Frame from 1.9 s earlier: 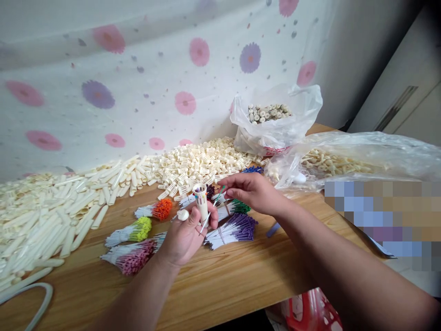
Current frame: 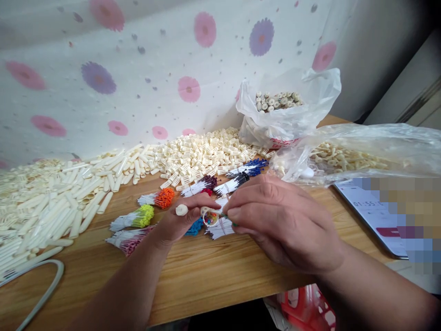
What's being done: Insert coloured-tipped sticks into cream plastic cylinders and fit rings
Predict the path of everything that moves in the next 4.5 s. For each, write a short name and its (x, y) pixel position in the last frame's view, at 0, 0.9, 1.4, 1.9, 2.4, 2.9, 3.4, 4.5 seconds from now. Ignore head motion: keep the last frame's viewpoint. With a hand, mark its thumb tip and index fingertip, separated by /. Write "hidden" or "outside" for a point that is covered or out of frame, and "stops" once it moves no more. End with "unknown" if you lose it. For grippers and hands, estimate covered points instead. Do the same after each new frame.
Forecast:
cream pen barrel with coloured refills: (209, 216) (207, 194) (208, 185) (217, 188) (233, 195) (221, 199) (203, 203) (207, 207)
round cream end cap: (181, 211) (182, 214) (181, 205) (191, 204) (210, 202) (192, 207) (182, 207) (183, 209)
black-tipped stick: hidden hidden hidden hidden hidden (223, 209) (209, 217) (235, 207)
left hand: (203, 210)/(217, 208) (201, 199)/(206, 185) (199, 193)/(203, 183) (210, 193)/(212, 187) (224, 197)/(227, 191) (211, 202)/(221, 203) (200, 203)/(215, 210) (204, 205)/(216, 200)
right hand: (238, 224)/(223, 237) (223, 194)/(218, 200) (246, 167)/(239, 169) (245, 181)/(243, 186) (252, 169)/(249, 171) (242, 193)/(239, 196) (224, 196)/(219, 192) (254, 213)/(249, 237)

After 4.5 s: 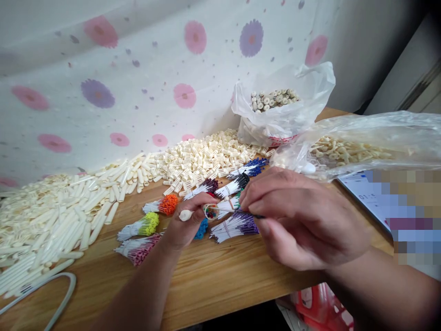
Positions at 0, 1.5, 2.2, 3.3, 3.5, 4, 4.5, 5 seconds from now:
cream pen barrel with coloured refills: (209, 211) (205, 189) (206, 186) (214, 194) (215, 195) (205, 200) (215, 209) (200, 206)
round cream end cap: (185, 215) (179, 214) (182, 208) (187, 210) (189, 211) (180, 214) (186, 218) (174, 214)
blue-tipped stick: hidden hidden hidden (250, 164) (220, 200) (207, 214) (210, 218) (232, 201)
left hand: (205, 210)/(218, 203) (198, 197)/(198, 186) (200, 196)/(201, 186) unknown
right hand: (250, 217)/(245, 242) (247, 161)/(242, 164) (257, 167)/(256, 169) (263, 161)/(263, 160) (238, 185)/(238, 188) (220, 192)/(218, 185) (216, 192)/(220, 193) unknown

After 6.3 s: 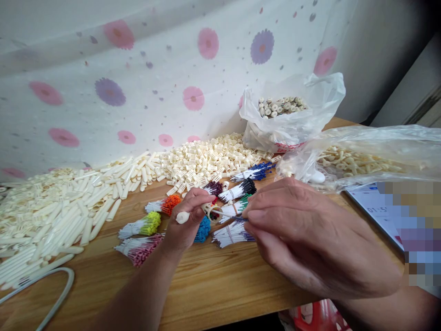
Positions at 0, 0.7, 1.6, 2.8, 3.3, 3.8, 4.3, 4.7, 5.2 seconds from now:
cream pen barrel with coloured refills: (208, 211) (211, 205) (210, 200) (208, 193) (206, 194) (211, 202) (216, 210) (213, 216) (227, 231)
round cream end cap: (183, 217) (181, 218) (182, 224) (181, 216) (181, 218) (184, 217) (188, 216) (190, 218) (198, 220)
blue-tipped stick: (229, 215) (219, 208) hidden hidden hidden hidden hidden hidden hidden
left hand: (203, 211)/(212, 201) (202, 208)/(208, 195) (202, 203)/(205, 191) (200, 199)/(202, 188) (198, 199)/(200, 188) unknown
right hand: (252, 232)/(238, 239) (226, 213)/(223, 216) (229, 200)/(223, 205) (224, 201)/(215, 197) (226, 201)/(215, 196) (230, 206)/(217, 205) (241, 200)/(232, 202) (227, 228)/(215, 220) (231, 203)/(218, 201)

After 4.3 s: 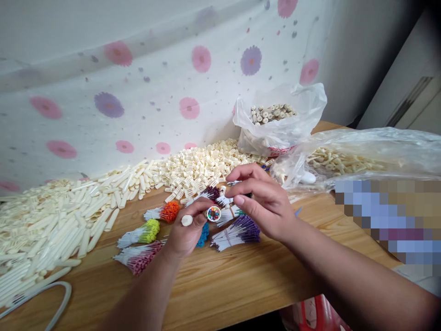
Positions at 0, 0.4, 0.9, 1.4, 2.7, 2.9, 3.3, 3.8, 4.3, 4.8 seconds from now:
cream pen barrel with coloured refills: (213, 214) (211, 220) (224, 233) (216, 224) (209, 212) (214, 212) (212, 209) (212, 208) (214, 211) (217, 219)
round cream end cap: (187, 221) (189, 222) (196, 224) (232, 188) (216, 209) (220, 206) (218, 204) (218, 203) (220, 203) (222, 193)
left hand: (207, 215)/(215, 209) (208, 219)/(218, 217) (217, 224)/(226, 235) (210, 218)/(223, 226) (211, 218)/(219, 210) (216, 219)/(220, 220) (216, 213)/(212, 216) (215, 212)/(215, 209) (220, 216)/(221, 218) (222, 216)/(227, 220)
right hand: (234, 202)/(226, 204) (222, 229)/(211, 222) (226, 206)/(214, 204) (233, 196)/(227, 189) (222, 217)/(212, 208) (223, 207)/(220, 204) (223, 204)/(222, 205) (223, 202)/(227, 207) (222, 201)/(228, 206) (221, 205)/(223, 193)

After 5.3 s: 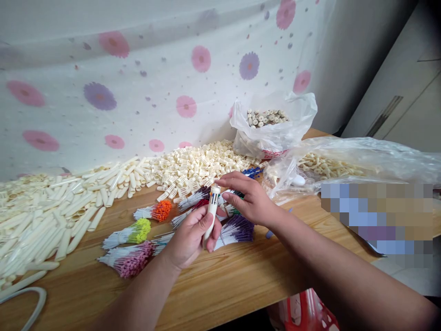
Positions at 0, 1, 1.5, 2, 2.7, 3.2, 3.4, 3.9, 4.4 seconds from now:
empty cream pen barrel: hidden hidden hidden hidden hidden (99, 215) (101, 213) (97, 200) (211, 207)
slotted cream cylinder: hidden hidden hidden hidden (246, 181) (243, 182) (239, 184) (233, 186) (233, 195)
left hand: (216, 212)/(221, 217) (211, 207)/(214, 210) (215, 210)/(218, 215) (204, 239)/(210, 242) (147, 197)/(151, 198) (105, 223)/(99, 226) (104, 214)/(104, 210) (108, 201)/(103, 207) (218, 209)/(218, 205)
right hand: (224, 195)/(215, 187) (293, 99)/(292, 102) (264, 122)/(262, 122) (231, 166)/(231, 160) (243, 182)/(243, 176) (243, 185)/(241, 178) (241, 187)/(239, 182) (238, 189)/(234, 182) (238, 195)/(237, 189)

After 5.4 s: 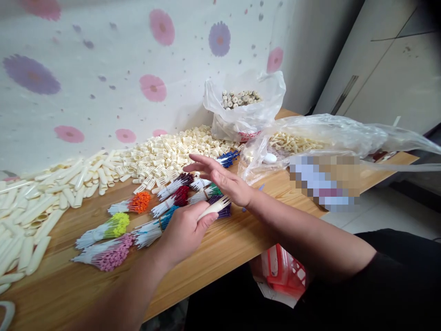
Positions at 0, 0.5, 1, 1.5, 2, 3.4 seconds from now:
empty cream pen barrel: (207, 212) (206, 214) (204, 213) (195, 205) (194, 208) (199, 205)
slotted cream cylinder: (223, 202) (222, 205) (218, 203) (206, 198) stops
left hand: (215, 212)/(207, 224) (214, 214)/(205, 225) (210, 213)/(202, 222) (205, 204)/(198, 216) (205, 202)/(203, 216) (207, 205)/(206, 214)
right hand: (213, 176)/(190, 158) (207, 181)/(185, 164) (198, 185)/(177, 171) (197, 163)/(186, 160) (202, 185)/(211, 186) (206, 186)/(213, 188)

